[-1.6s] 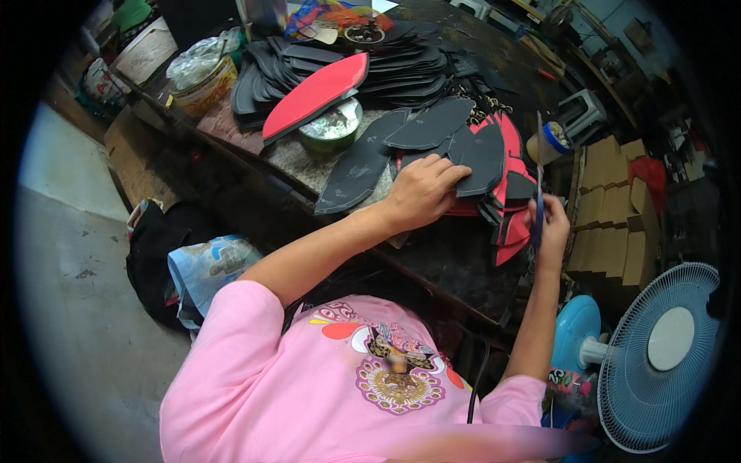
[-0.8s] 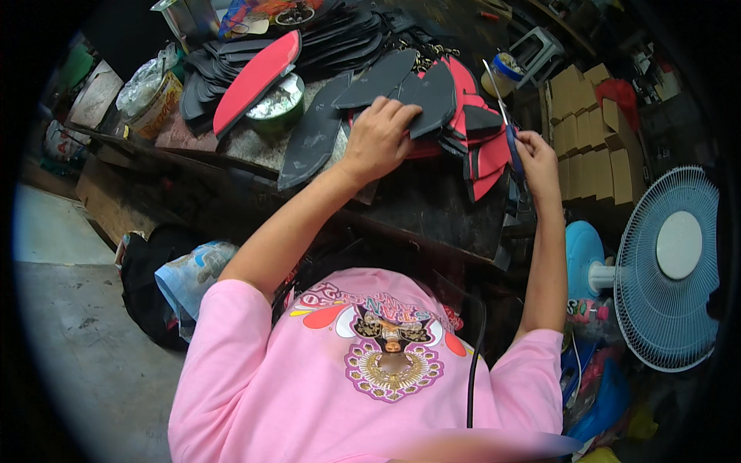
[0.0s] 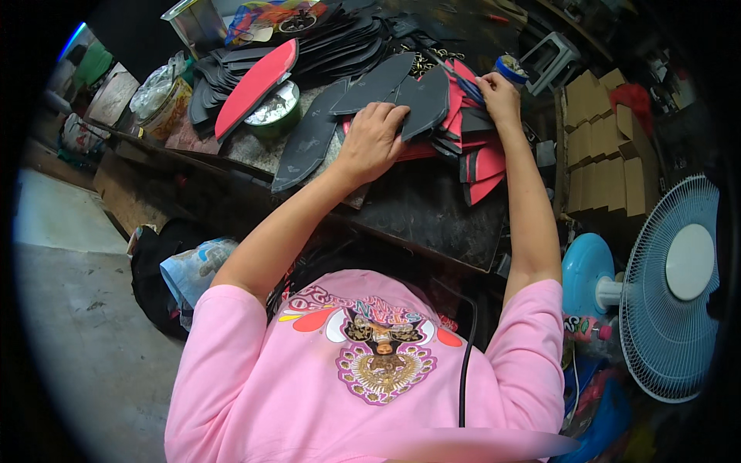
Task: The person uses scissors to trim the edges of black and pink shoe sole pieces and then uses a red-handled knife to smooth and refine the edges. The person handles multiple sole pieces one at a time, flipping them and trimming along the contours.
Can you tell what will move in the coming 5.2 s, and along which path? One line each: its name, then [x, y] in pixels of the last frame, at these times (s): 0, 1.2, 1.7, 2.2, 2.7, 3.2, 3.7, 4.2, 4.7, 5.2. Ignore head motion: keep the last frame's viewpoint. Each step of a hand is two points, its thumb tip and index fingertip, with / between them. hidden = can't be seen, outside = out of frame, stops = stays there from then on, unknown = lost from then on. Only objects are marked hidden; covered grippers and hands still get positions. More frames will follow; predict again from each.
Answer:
blue-handled scissors: [459, 79] [471, 68] stops
pile of black and pink sole pieces: [432, 113] [437, 91] stops
left hand: [411, 138]/[407, 105] [425, 148]/[433, 105] [398, 157]/[396, 121] [385, 165]/[389, 128] [364, 166]/[369, 133] [365, 161]/[366, 132] [371, 157]/[368, 126] [375, 160]/[372, 130] [371, 162]/[367, 132] [363, 167]/[358, 137]
right hand: [475, 75]/[481, 79] [464, 140]/[479, 112] [480, 131]/[497, 107] [467, 145]/[479, 115] [445, 170]/[453, 133] [430, 191]/[427, 152] [429, 194]/[423, 158] [431, 196]/[423, 161] [433, 208]/[421, 178] [490, 54]/[490, 32]

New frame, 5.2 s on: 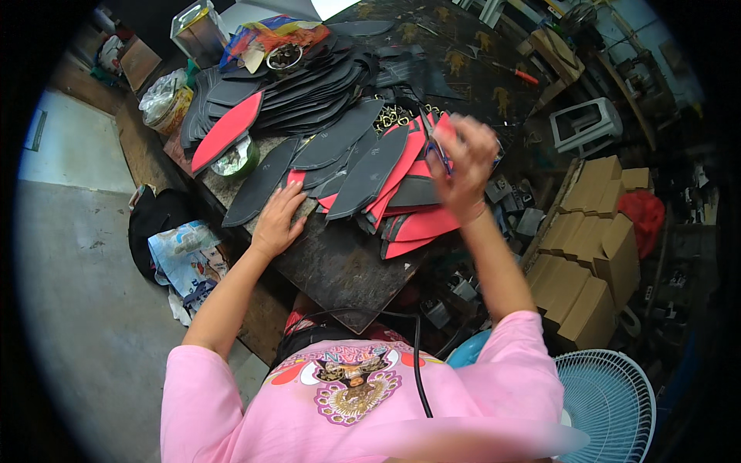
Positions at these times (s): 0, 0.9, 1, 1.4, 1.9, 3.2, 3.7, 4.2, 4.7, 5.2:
red-handled knife: [520, 74] [520, 74] [520, 74] [492, 66] [498, 82] [447, 258] [424, 272] [421, 264] [416, 270] [421, 280]
left hand: [302, 218]/[304, 193] [294, 230]/[297, 201] [293, 232]/[298, 202] [294, 233]/[298, 203] [301, 224]/[302, 198] [308, 222]/[311, 196] [317, 229]/[321, 208] [319, 233]/[323, 220] [283, 231]/[283, 220] [233, 200]/[233, 194]
right hand: [433, 154]/[435, 132] [489, 78]/[498, 57] [489, 76]/[498, 54] [488, 85]/[491, 80] [511, 93]/[508, 78] [437, 250]/[440, 245] [416, 252]/[414, 245] [413, 240]/[416, 238] [408, 246]/[415, 237] [414, 250]/[424, 242]

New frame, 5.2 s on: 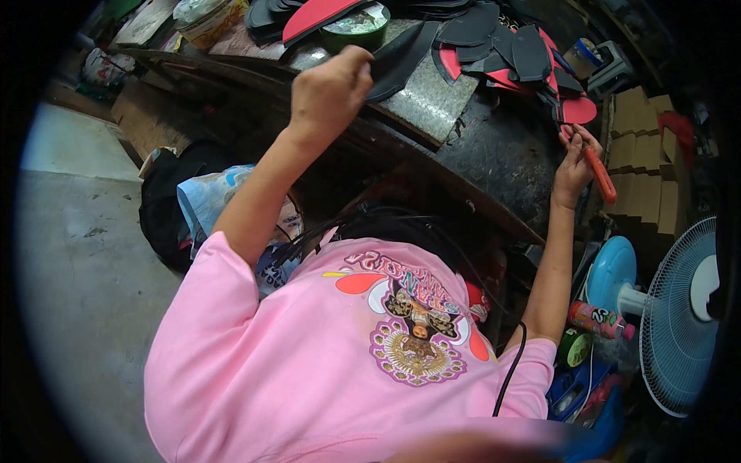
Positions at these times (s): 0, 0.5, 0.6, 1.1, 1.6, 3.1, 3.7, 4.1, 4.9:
red-handled knife: [594, 162] [569, 91] [530, 70] [503, 71] [499, 71] [505, 81] [510, 78] [504, 73] [494, 73]
black sole piece: [391, 64] [452, 123] [455, 125] [450, 130] [448, 131] [443, 131] [443, 131] [442, 132] [437, 130]
left hand: [367, 66]/[365, 60] [440, 97]/[439, 92] [439, 98]/[435, 94] [436, 105]/[441, 94] [430, 113]/[440, 98] [420, 116]/[430, 107] [424, 117]/[432, 107] [425, 116]/[433, 106] [407, 119]/[411, 116]
right hand: [579, 134]/[580, 128] [518, 85]/[519, 79] [487, 80]/[488, 77] [463, 86]/[470, 80] [459, 90]/[465, 86] [451, 92]/[464, 94] [458, 87]/[469, 90] [455, 86]/[463, 87] [444, 87]/[455, 88]

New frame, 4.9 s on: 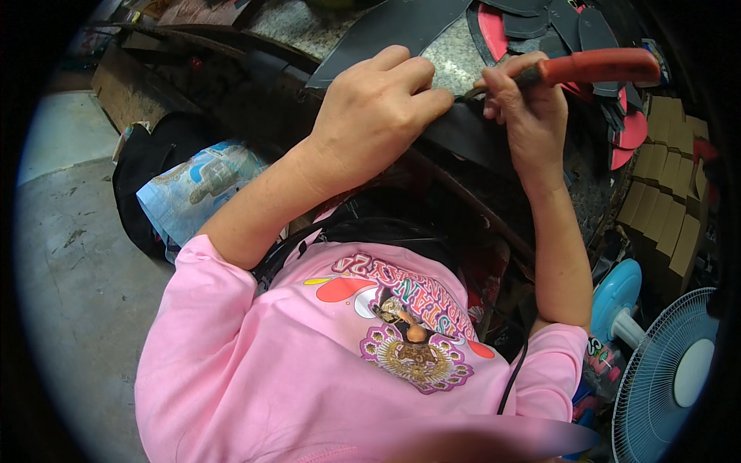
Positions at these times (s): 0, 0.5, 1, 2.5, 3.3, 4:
red-handled knife: [560, 71] [558, 69] [546, 78] [574, 61] [518, 66] [518, 66]
clear glue jar: hidden hidden hidden hidden [648, 70] [670, 110]
blue jar lid: hidden hidden hidden hidden [655, 57] [695, 113]
black sole piece: [461, 131] [458, 129] [456, 127] [468, 127] [499, 130] [509, 134]
left hand: [419, 110]/[425, 107] [425, 109]/[427, 107] [429, 110]/[431, 100] [433, 115]/[439, 101] [468, 89]/[467, 71] [479, 106]/[484, 94]
right hand: [482, 72]/[496, 75] [476, 72]/[493, 75] [458, 81]/[478, 84] [505, 69]/[511, 64] [655, 50]/[659, 55] unknown

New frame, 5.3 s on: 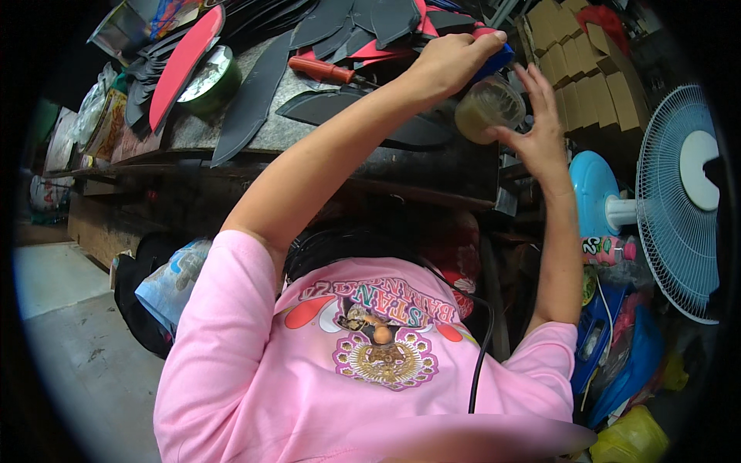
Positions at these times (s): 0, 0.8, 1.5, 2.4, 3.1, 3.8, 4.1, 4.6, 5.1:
blue jar lid: [492, 60] [511, 71] [502, 97] stops
black sole piece: [353, 113] [353, 113] [345, 113] [303, 155] [291, 177] [294, 177] [292, 179] stops
left hand: [492, 42]/[476, 58] [528, 88]/[495, 54] [349, 164]/[333, 152] [294, 128]/[294, 104] [283, 149]/[293, 118] [283, 147]/[294, 117] [281, 150]/[298, 115] [282, 151]/[309, 123] [282, 152]/[307, 123]
right hand: [486, 129]/[517, 66] [521, 159]/[532, 122] [364, 119]/[343, 72] [350, 106]/[339, 64] [347, 136]/[338, 120] [335, 164]/[333, 152] [336, 137]/[340, 99] [328, 138]/[338, 101] [331, 130]/[349, 96]

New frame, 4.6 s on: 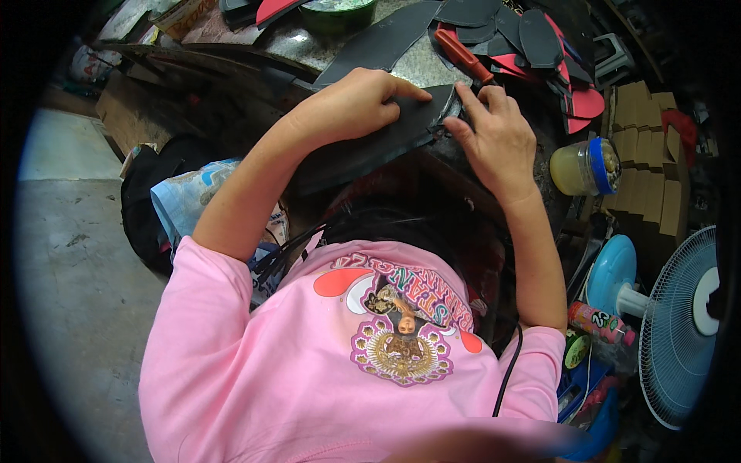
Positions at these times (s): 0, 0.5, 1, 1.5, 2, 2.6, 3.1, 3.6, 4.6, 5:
black sole piece: [377, 139] [377, 139] [374, 147] [377, 135] [488, 1] [487, 0] [487, 0] [487, 0] hidden hidden
black and pink sole piece: [379, 42] [379, 42] [379, 42] [379, 42] [379, 42] [388, 38] [353, 44] [368, 56] [461, 134] [457, 116]
left hand: [389, 108]/[426, 95] [390, 110]/[424, 94] [393, 112]/[423, 97] [395, 97]/[425, 86] outside [383, 81]/[378, 39] [342, 51]/[346, 31] [327, 48]/[326, 40] [416, 98]/[427, 93] [409, 92]/[413, 78]
right hand: [443, 119]/[462, 90] [451, 114]/[475, 92] [415, 165]/[442, 112] [486, 152]/[485, 125] [522, 130]/[518, 102] [510, 126]/[508, 99] [513, 121]/[510, 97] [508, 122]/[507, 98] [494, 141]/[510, 96] [503, 113]/[507, 92]

